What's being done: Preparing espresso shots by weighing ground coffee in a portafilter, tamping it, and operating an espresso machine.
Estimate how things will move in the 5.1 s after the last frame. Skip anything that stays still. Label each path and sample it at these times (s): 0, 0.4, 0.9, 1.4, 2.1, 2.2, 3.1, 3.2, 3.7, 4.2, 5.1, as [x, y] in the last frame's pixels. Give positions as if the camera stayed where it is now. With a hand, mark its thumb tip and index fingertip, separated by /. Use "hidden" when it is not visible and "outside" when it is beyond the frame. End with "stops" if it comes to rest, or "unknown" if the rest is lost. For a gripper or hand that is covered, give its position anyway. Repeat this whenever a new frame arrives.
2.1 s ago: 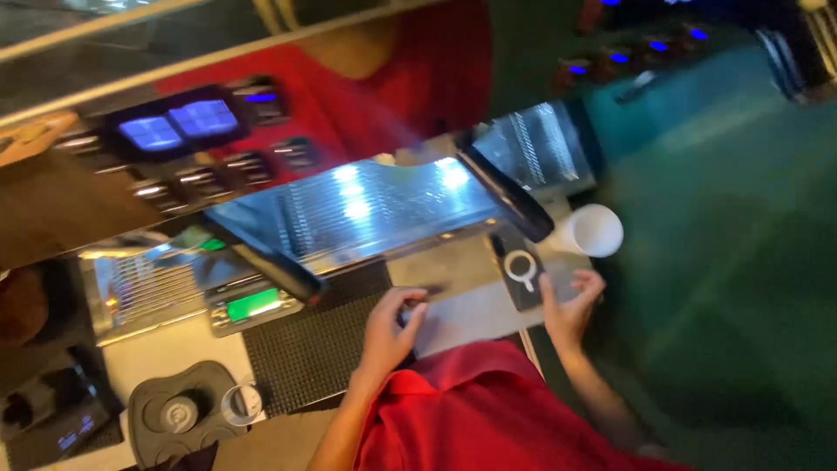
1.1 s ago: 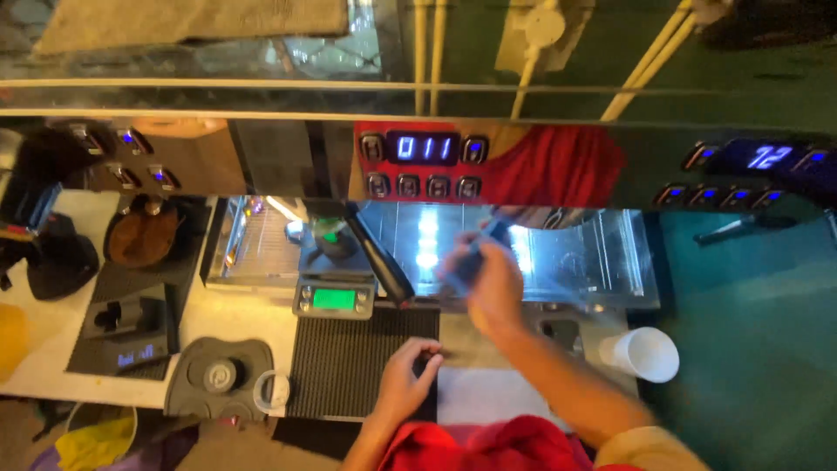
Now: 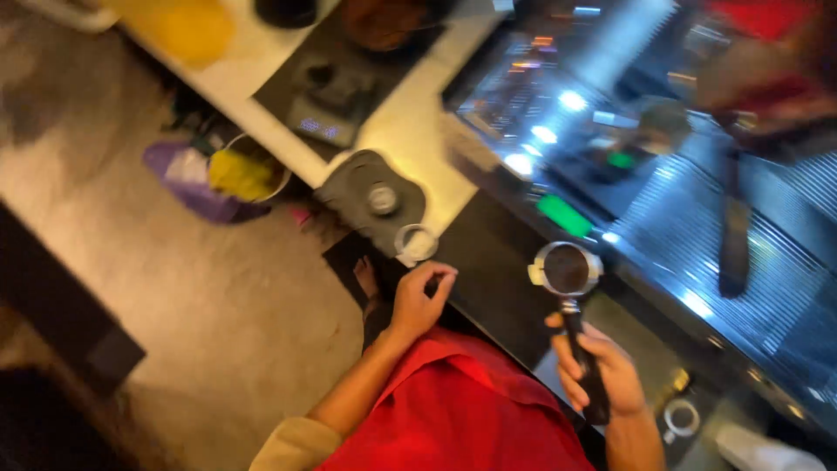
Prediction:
black-handled portafilter: [573, 317] [287, 199] [267, 177] [264, 176] [256, 180] [254, 176] [264, 176] [266, 178] [328, 212] [468, 274] [345, 69]
yellow cloth: [241, 174] [241, 174] [236, 180] [213, 153] [241, 153] [244, 151] [234, 188] [247, 196] [249, 166] stops
metal dosing ring: [416, 243] [416, 243] [416, 243] [416, 243] [416, 243] [416, 243] [416, 243] [416, 243] [416, 243] [426, 221] [325, 64]
left hand: [453, 275]/[455, 272] [217, 207]/[248, 218] [196, 169]/[218, 183] [208, 182]/[207, 160] [230, 189]/[230, 183] [229, 192]/[233, 165] [190, 172]/[206, 183] [201, 178]/[210, 206] [312, 182]/[337, 159] [427, 253]/[449, 204] [318, 100]/[322, 25]
right hand: [584, 336]/[550, 326] [295, 218]/[286, 208] [276, 204]/[274, 173] [266, 199]/[261, 185] [265, 197]/[251, 197] [262, 194]/[250, 194] [274, 200]/[272, 171] [275, 206]/[277, 177] [319, 234]/[325, 228] [464, 293]/[478, 284] [349, 76]/[363, 68]

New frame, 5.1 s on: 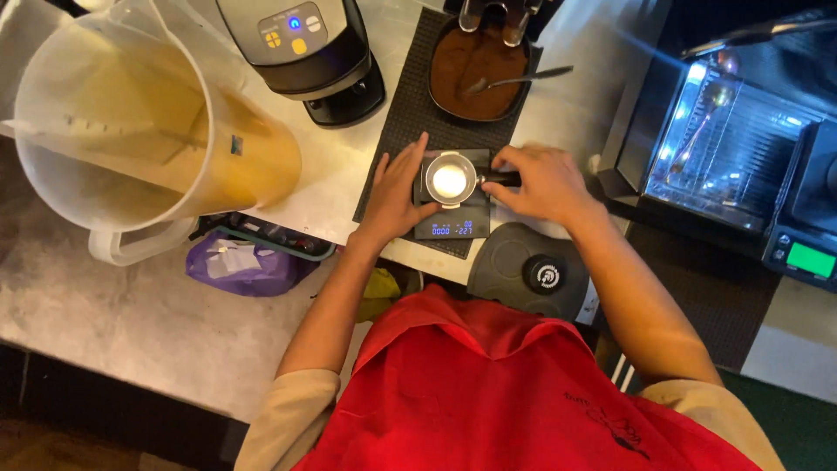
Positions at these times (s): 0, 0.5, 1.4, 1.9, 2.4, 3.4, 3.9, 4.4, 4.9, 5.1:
metal spoon: [519, 79] [519, 79] [503, 76] [535, 67] [556, 67] [527, 77] [563, 81] [519, 178] [547, 99] [525, 88]
left hand: [441, 210]/[425, 134] [394, 193]/[372, 160] [410, 203]/[389, 167] [409, 203]/[390, 169] [409, 200]/[390, 169] [392, 194]/[398, 192] stops
right hand: [486, 183]/[495, 167] [560, 142]/[587, 107] [510, 88]/[496, 74] [554, 57]/[536, 57] [582, 51]/[563, 51] [547, 68]/[540, 64] [592, 64]/[579, 62] [548, 207]/[538, 201] [583, 94]/[575, 88] [557, 78]/[548, 74]

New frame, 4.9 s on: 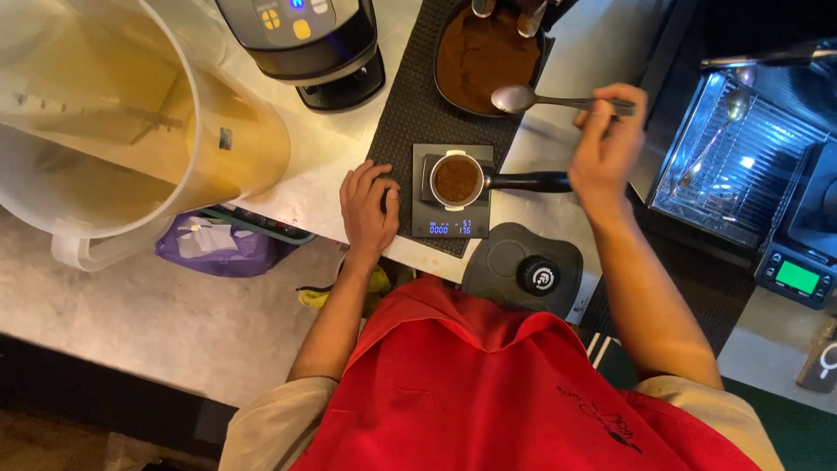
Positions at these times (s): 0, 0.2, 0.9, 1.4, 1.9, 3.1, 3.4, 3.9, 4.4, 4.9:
black-handled portafilter: [494, 181] [494, 181] [494, 181] [494, 181] [494, 181] [529, 342] [523, 340] [517, 331] [528, 337] [520, 332]
metal dosing ring: [456, 179] [456, 179] [456, 179] [456, 179] [456, 179] [532, 314] [556, 334] [619, 310] stops
metal spoon: [560, 101] [535, 85] [536, 90] [541, 83] [553, 138] [503, 69] stops
round black coffee distributor: [539, 276] [539, 276] [539, 276] [539, 276] [539, 276] [539, 276] [539, 276] [539, 276] [550, 288] [548, 329]
left hand: [390, 189]/[397, 189] [390, 188]/[397, 190] [390, 188]/[397, 190] [390, 189]/[397, 189] [394, 185]/[396, 191] [557, 326]/[571, 302] [539, 358]/[582, 324] [599, 334]/[643, 295] [543, 324]/[558, 267] [537, 351]/[554, 312]
right hand: [603, 102]/[596, 95] [575, 81]/[566, 75] [576, 93]/[568, 86] [586, 71]/[579, 69] [609, 146]/[598, 143] [521, 363]/[514, 370] [521, 355]/[509, 371] [519, 346]/[505, 360] [528, 354]/[515, 366] [524, 348]/[513, 361]

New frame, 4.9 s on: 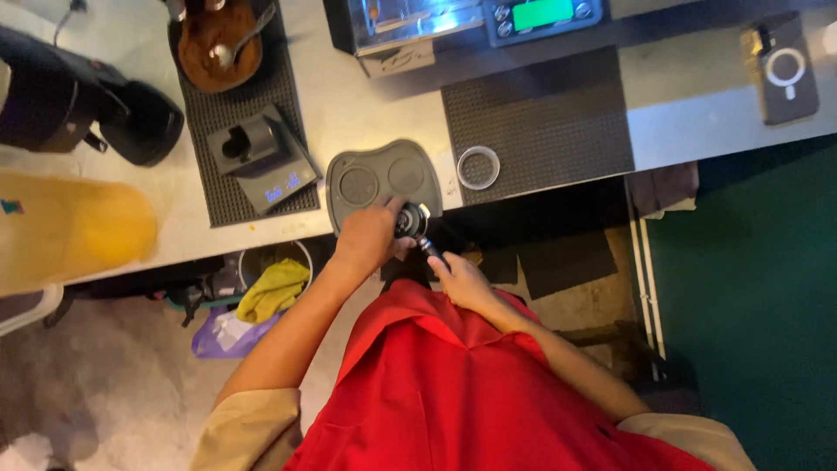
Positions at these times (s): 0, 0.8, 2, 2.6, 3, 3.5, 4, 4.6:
black-handled portafilter: [425, 245] hidden [422, 251] [420, 257] [421, 247] [418, 247] [255, 200] [178, 208]
round black coffee distributor: [407, 220] hidden [413, 219] [409, 219] [410, 217] [383, 172] stops
right hand: [435, 256]/[440, 276] [467, 61]/[474, 87] [423, 261]/[422, 276] [423, 261]/[421, 278] [426, 260]/[425, 276] [426, 259]/[434, 286] [281, 214]/[305, 239] [208, 216]/[220, 233]

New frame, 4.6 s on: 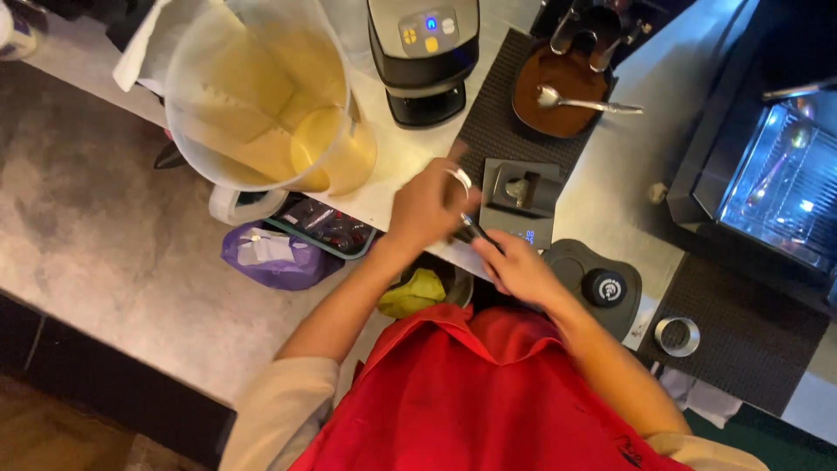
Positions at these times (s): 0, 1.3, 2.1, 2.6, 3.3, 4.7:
black-handled portafilter: [468, 222] [433, 108] [685, 373] outside outside outside
left hand: [479, 193]/[458, 165] [451, 246]/[459, 225] [691, 395]/[693, 351] outside outside outside
right hand: [480, 242]/[476, 262] [416, 126]/[427, 140] [655, 383]/[641, 363] outside outside outside

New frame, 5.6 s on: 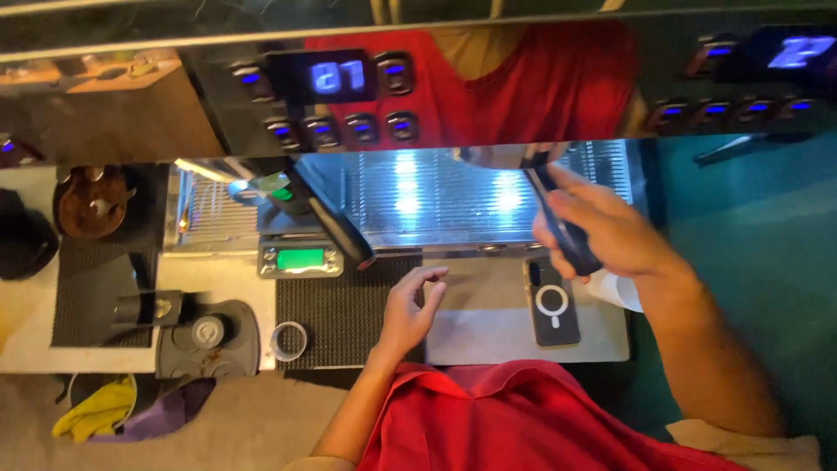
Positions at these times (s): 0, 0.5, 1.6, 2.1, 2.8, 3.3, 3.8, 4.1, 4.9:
black-handled portafilter: [323, 212] [323, 212] [323, 212] [323, 212] [323, 212] [297, 189] [189, 176] [228, 193] [205, 182]
scale with green display: [301, 238] [299, 233] [453, 224] [468, 222] stops
small steel pitcher: [279, 191] [281, 184] [453, 174] [467, 168] stops
left hand: [441, 283]/[446, 272] [267, 283]/[236, 255] [424, 271]/[409, 224] [405, 276]/[403, 265] [390, 305]/[396, 302] [281, 314]/[289, 311] [235, 316]/[245, 313] [248, 314]/[260, 310] [287, 325]/[298, 319]
right hand: [553, 194]/[533, 173] [346, 269]/[366, 229] [501, 247]/[506, 221] [633, 237]/[634, 216] [464, 314]/[451, 298] [329, 183]/[309, 193] [203, 170]/[218, 157] [229, 198]/[239, 188] [210, 181]/[222, 166]

